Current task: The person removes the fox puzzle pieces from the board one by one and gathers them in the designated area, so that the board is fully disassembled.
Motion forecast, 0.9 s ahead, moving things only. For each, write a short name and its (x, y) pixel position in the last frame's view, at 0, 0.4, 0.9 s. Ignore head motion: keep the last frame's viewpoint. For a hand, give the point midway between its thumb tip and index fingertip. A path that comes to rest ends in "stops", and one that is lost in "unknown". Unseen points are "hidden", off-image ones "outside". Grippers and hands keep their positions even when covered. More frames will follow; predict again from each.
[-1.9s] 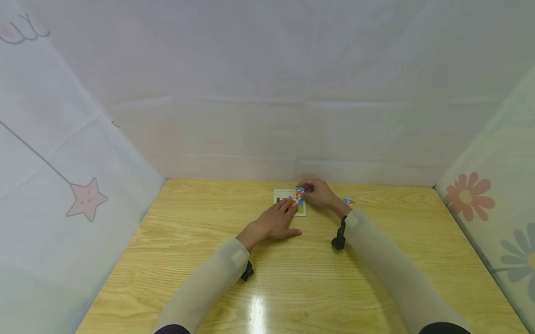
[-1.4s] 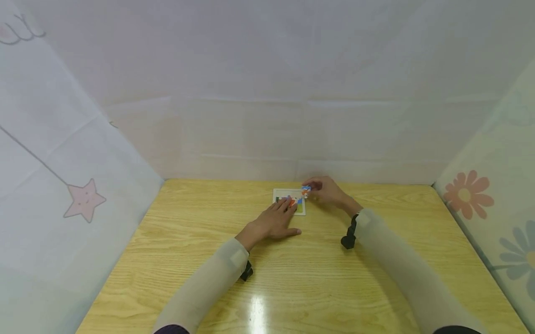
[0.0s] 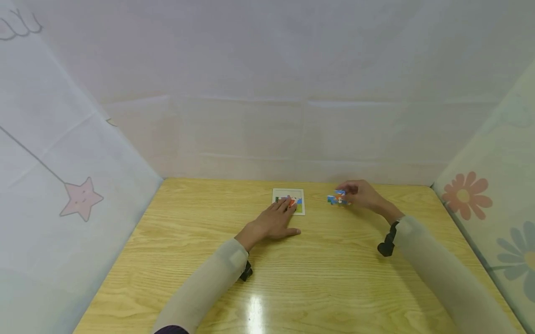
blue puzzle piece with fox face: (340, 197) (348, 198) (357, 200)
right hand: (332, 194) (341, 196) (349, 198)

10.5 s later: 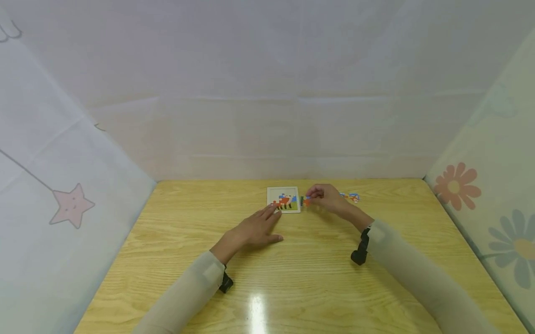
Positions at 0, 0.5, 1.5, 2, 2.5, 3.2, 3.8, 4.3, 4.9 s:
puzzle piece with green tree and orange patch: (306, 200) (316, 203) (328, 206) (329, 207) (329, 206) (328, 207) hidden hidden hidden
right hand: (301, 199) (311, 202) (323, 205) (323, 204) (323, 205) (321, 205) (303, 199) (290, 195) (281, 193)

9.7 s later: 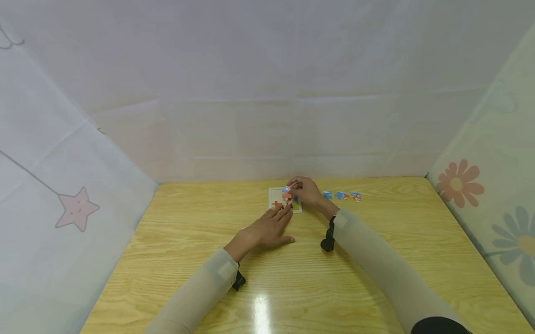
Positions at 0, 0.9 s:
orange and blue fox body puzzle piece: (288, 194) (303, 196)
right hand: (281, 189) (297, 190)

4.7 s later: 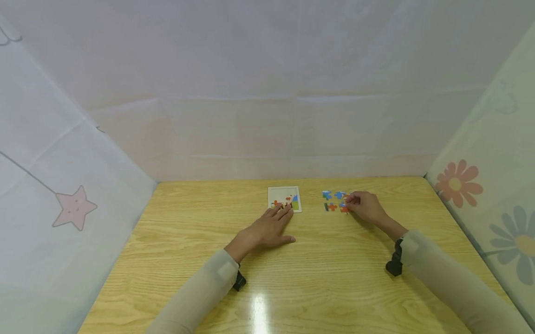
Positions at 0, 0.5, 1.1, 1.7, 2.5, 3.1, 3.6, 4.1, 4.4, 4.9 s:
right hand: (339, 205) (327, 201) (304, 199) (292, 194) (286, 195) (286, 197) (286, 196) (286, 196) (286, 196) (288, 192)

